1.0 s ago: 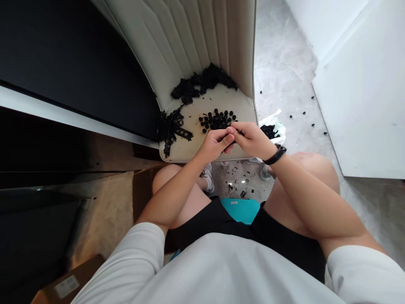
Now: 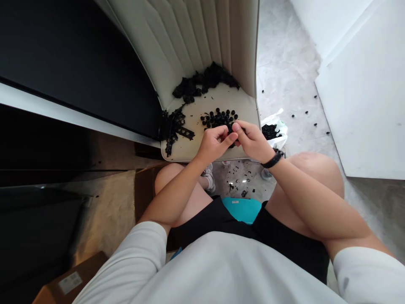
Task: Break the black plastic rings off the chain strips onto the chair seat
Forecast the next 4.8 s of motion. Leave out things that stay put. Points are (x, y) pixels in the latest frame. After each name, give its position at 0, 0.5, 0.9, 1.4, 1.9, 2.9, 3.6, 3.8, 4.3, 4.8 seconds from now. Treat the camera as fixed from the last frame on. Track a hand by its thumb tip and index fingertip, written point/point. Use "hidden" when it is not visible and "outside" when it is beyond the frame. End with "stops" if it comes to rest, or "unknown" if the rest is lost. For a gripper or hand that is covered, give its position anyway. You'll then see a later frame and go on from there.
black plastic chain strip: (232, 135) (242, 132) (251, 126) (257, 126) (259, 126) (223, 130) (191, 110) (192, 115) (188, 122) (189, 127)
small black plastic ring: hidden (216, 133) (205, 113) (207, 118) hidden hidden hidden hidden hidden hidden
left hand: (236, 133)/(225, 144) (216, 128)/(220, 144) (209, 116)/(209, 110) (211, 119)/(212, 118) (207, 111)/(210, 108) (223, 124)/(223, 128) (185, 98)/(190, 110) (185, 97)/(189, 110) (175, 96)/(186, 109) (176, 99)/(184, 119)
right hand: (232, 124)/(239, 139) (251, 112)/(245, 129) (261, 105)/(257, 124) (264, 108)/(261, 126) (264, 108)/(264, 126) (268, 102)/(264, 86) (233, 154)/(245, 126) (226, 151)/(245, 130) (239, 174)/(246, 151) (312, 200)/(351, 184)

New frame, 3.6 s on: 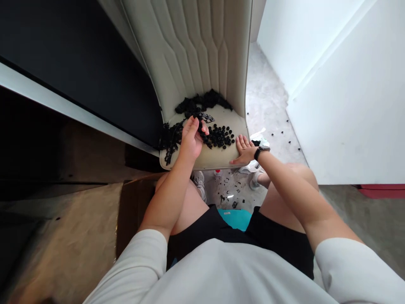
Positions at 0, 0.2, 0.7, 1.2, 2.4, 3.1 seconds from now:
black plastic chain strip: (200, 123) (200, 127) (194, 133) (195, 137) stops
left hand: (197, 114)/(199, 124) (196, 113)/(197, 123) (187, 112)/(193, 122) (188, 114)/(191, 130) (194, 113)/(189, 126) (195, 115)/(189, 127)
right hand: (228, 163)/(237, 139) (223, 159)/(237, 143) (235, 179)/(240, 160) (293, 197)/(317, 184) (319, 195)/(348, 194) (314, 194)/(340, 191)

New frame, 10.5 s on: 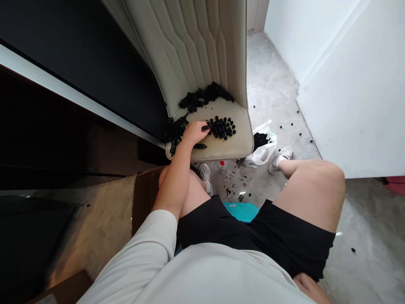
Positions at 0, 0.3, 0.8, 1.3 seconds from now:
left hand: (209, 131)/(207, 133) (209, 136)/(207, 136) (209, 137)/(206, 140) (205, 120)/(209, 120)

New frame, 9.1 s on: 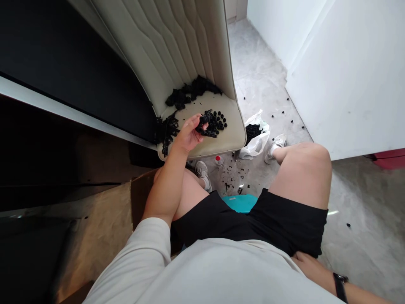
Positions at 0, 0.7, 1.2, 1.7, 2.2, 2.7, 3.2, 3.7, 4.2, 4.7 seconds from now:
black plastic chain strip: (205, 124) (204, 132) (228, 166) (232, 172) (228, 177) (235, 178) (237, 183) (233, 176) (232, 179) (242, 185)
left hand: (199, 113)/(204, 116) (205, 131)/(204, 129) (227, 174)/(218, 165) (233, 174)/(227, 165) (237, 180)/(232, 169) (236, 175)/(231, 183) (230, 182)/(232, 184) (232, 176)/(229, 173) (237, 178)/(230, 186) (224, 184)/(224, 193)

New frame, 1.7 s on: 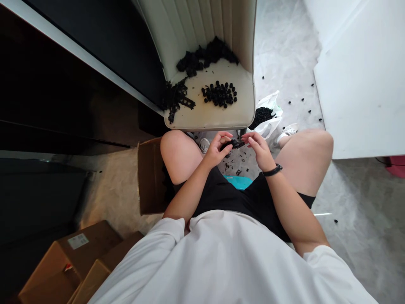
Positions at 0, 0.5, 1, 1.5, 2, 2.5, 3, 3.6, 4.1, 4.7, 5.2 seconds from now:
black plastic chain strip: (234, 144) (229, 149) (235, 151) (236, 155) (233, 148) (232, 151) (240, 156) (241, 162) (240, 162) (238, 151) (233, 153)
small black plastic ring: hidden hidden hidden hidden hidden hidden (224, 156) (220, 130) (207, 105) hidden hidden
left hand: (234, 146)/(230, 137) (237, 153)/(235, 142) (236, 147)/(231, 156) (230, 152)/(232, 156) (233, 147)/(231, 146) (237, 151)/(230, 159) (223, 151)/(222, 163) (220, 128)/(219, 126) (211, 103)/(210, 100) (236, 144)/(239, 140) (237, 157)/(233, 154)
right hand: (247, 137)/(244, 139) (234, 141)/(237, 153) (237, 140)/(242, 155) (241, 145)/(245, 159) (240, 140)/(243, 153) (233, 144)/(236, 157) (247, 147)/(245, 159) (238, 150)/(246, 162) (234, 160)/(238, 166) (238, 153)/(241, 159) (241, 150)/(241, 155)

